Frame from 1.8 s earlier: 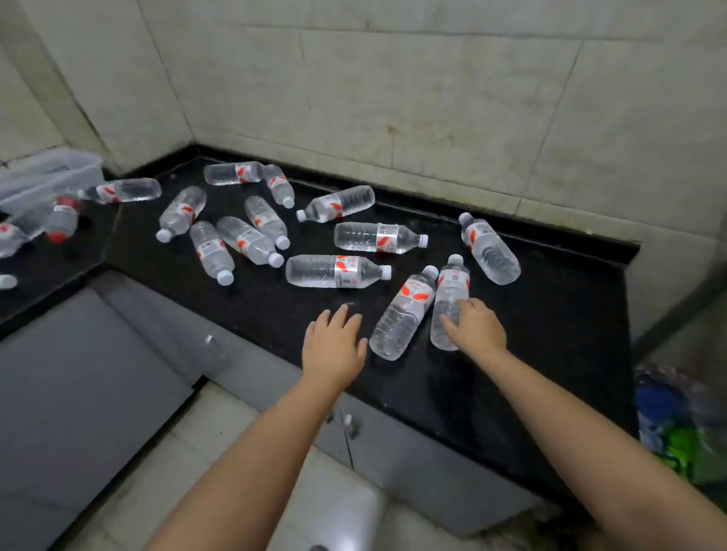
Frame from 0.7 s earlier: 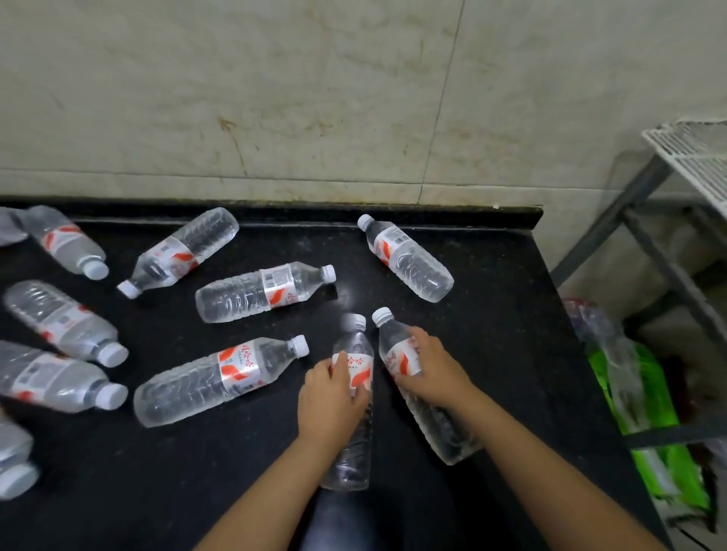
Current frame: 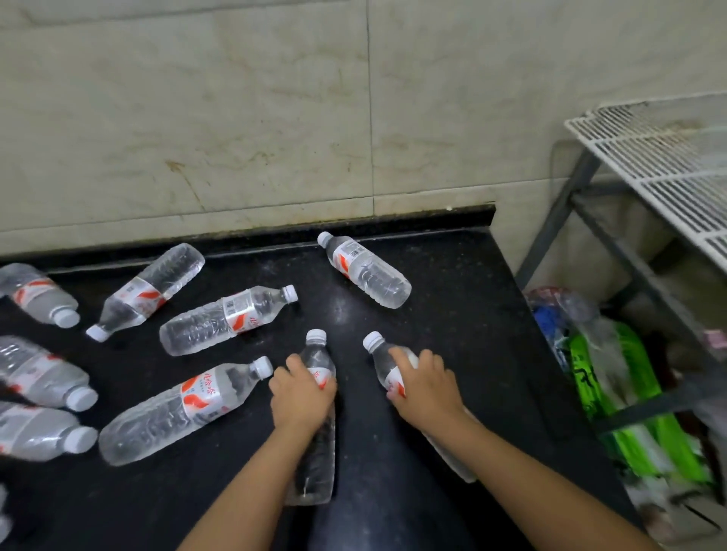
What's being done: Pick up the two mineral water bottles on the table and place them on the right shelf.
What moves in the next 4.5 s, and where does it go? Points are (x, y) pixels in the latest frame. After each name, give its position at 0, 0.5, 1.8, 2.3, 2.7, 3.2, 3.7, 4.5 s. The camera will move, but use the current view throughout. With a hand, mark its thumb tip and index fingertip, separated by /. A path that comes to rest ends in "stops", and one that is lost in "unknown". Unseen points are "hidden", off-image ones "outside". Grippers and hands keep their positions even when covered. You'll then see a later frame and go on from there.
clear water bottle with red-white label: (314, 420) (457, 307) (699, 44) (706, 49) (710, 41) (707, 45) (704, 32) (704, 32)
clear water bottle with red-white label: (418, 403) (644, 338) outside outside outside outside outside outside
left hand: (330, 375)/(295, 365) (500, 288)/(451, 249) outside outside outside outside outside outside/(215, 548)
right hand: (387, 382)/(391, 341) (607, 313)/(681, 239) outside outside outside outside outside (333, 517)/(322, 452)

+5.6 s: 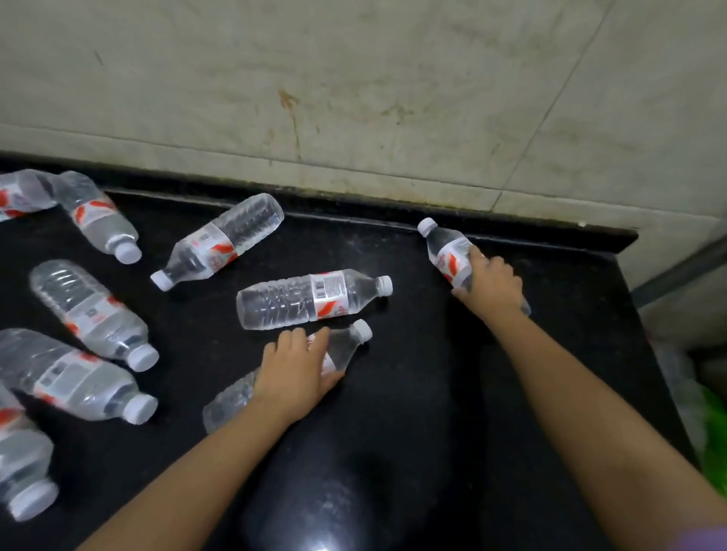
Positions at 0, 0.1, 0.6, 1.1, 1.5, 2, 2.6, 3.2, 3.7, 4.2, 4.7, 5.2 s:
clear water bottle with red-white label: (284, 378) (282, 375) (300, 373) (292, 375) (314, 388) outside hidden outside outside outside outside outside
clear water bottle with red-white label: (471, 268) (470, 274) (462, 447) (485, 433) (484, 473) hidden hidden outside outside outside outside outside
left hand: (332, 396)/(316, 350) (334, 373)/(315, 330) (341, 371)/(330, 320) (320, 417)/(314, 360) (339, 446)/(340, 374) outside unknown
right hand: (452, 292)/(474, 248) (450, 298)/(473, 255) (429, 460)/(468, 421) (436, 418)/(486, 389) (452, 432)/(488, 380) unknown

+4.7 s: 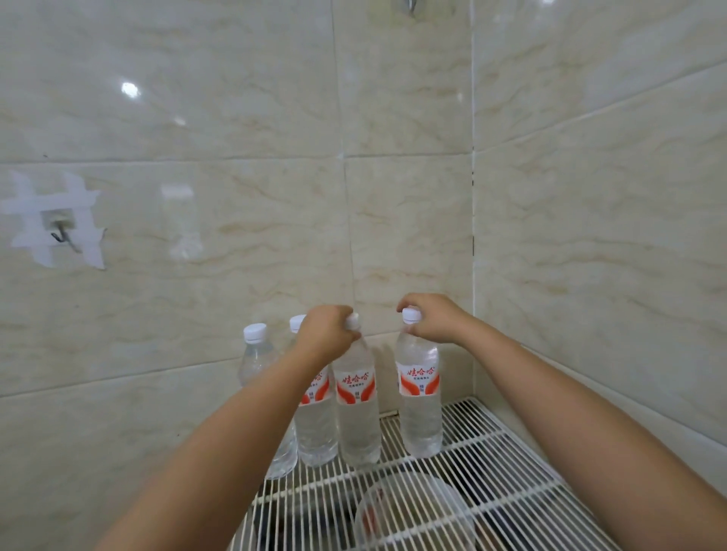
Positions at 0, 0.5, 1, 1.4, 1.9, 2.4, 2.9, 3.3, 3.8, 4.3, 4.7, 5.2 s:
clear water bottle with red-white label: (357, 392) (350, 382) (352, 383) (355, 383) (349, 375) stops
clear water bottle with red-white label: (418, 384) (392, 378) (388, 374) (391, 375) (388, 370) stops
left hand: (358, 328)/(347, 311) (349, 325)/(339, 320) (350, 324)/(340, 322) (353, 333)/(345, 299) (291, 388)/(293, 372) outside unknown
right hand: (404, 326)/(397, 308) (382, 322)/(371, 303) (376, 320)/(365, 301) (378, 322)/(369, 296) (371, 359)/(365, 335) outside unknown

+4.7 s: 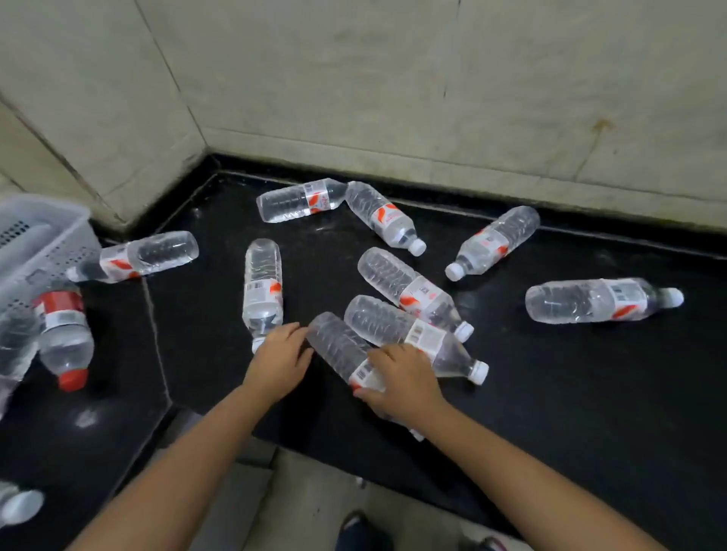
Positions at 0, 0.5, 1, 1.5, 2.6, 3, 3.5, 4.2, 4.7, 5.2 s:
clear water bottle with red-white label: (411, 337) (406, 339) (433, 366) (453, 382) outside hidden hidden outside outside outside
clear water bottle with red-white label: (361, 371) (466, 434) (577, 455) (578, 470) hidden hidden hidden outside outside hidden
left hand: (311, 346)/(309, 323) (392, 354)/(402, 321) (473, 390)/(466, 347) (511, 396)/(516, 347) unknown
right hand: (352, 400)/(368, 368) (477, 444)/(463, 385) (576, 413)/(614, 414) (564, 422)/(597, 389) unknown

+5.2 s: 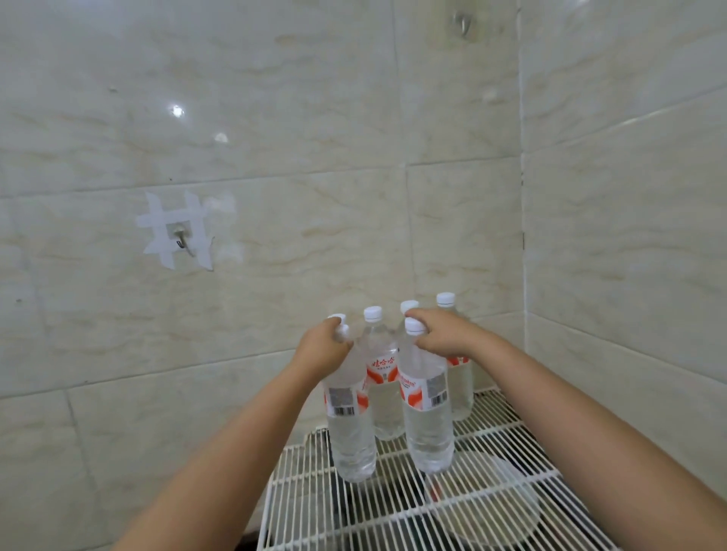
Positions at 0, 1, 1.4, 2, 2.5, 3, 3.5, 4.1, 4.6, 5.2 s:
clear water bottle with red-white label: (424, 396) (434, 406) (395, 394) (393, 394) (389, 388) stops
left hand: (349, 337)/(337, 313) (358, 339)/(352, 315) (354, 339)/(354, 317) (353, 339)/(348, 313) (329, 352)/(324, 311) outside unknown
right hand: (413, 337)/(403, 317) (407, 342)/(417, 341) (371, 336)/(372, 319) (368, 332)/(370, 309) (378, 348)/(384, 305) (200, 545)/(210, 499) unknown

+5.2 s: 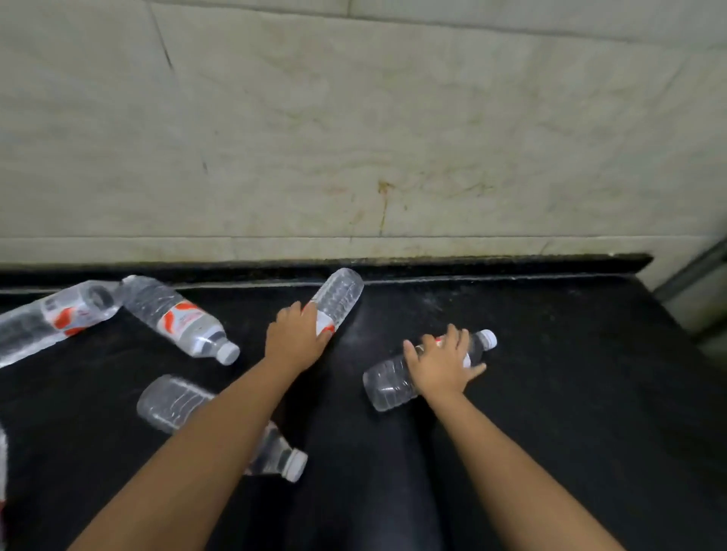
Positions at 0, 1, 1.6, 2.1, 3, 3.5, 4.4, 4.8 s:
clear water bottle with red-white label: (321, 315) (359, 441) (363, 457) (370, 460) outside outside outside outside
clear water bottle with red-white label: (426, 369) (481, 465) (481, 465) (503, 494) outside outside outside outside
left hand: (329, 329)/(312, 308) (361, 418)/(399, 389) (404, 444)/(406, 385) (406, 463)/(402, 407) outside outside outside outside
right hand: (406, 343)/(418, 340) (450, 447)/(481, 406) (450, 425)/(491, 389) (481, 446)/(517, 405) unknown

